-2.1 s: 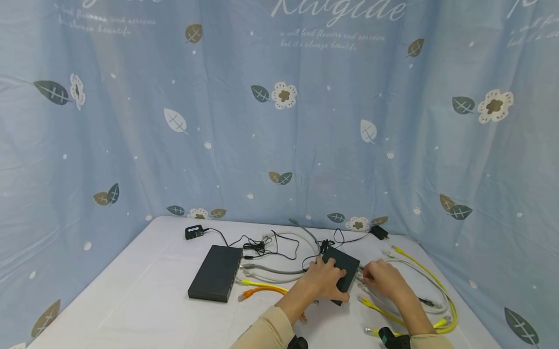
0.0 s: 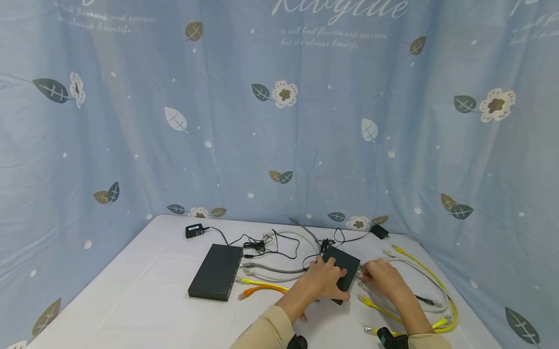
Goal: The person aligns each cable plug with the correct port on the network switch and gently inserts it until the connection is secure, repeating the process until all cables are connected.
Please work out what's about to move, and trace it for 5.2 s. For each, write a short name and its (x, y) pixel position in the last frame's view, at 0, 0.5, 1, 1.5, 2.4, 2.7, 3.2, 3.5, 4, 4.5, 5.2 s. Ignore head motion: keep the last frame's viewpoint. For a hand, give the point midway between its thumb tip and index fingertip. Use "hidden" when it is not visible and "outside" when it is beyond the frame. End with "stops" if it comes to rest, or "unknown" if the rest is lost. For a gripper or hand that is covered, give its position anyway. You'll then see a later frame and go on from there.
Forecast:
right hand: (364, 285) (363, 284) (364, 284) (363, 285) (364, 283) (366, 288) (369, 292) (370, 295) stops

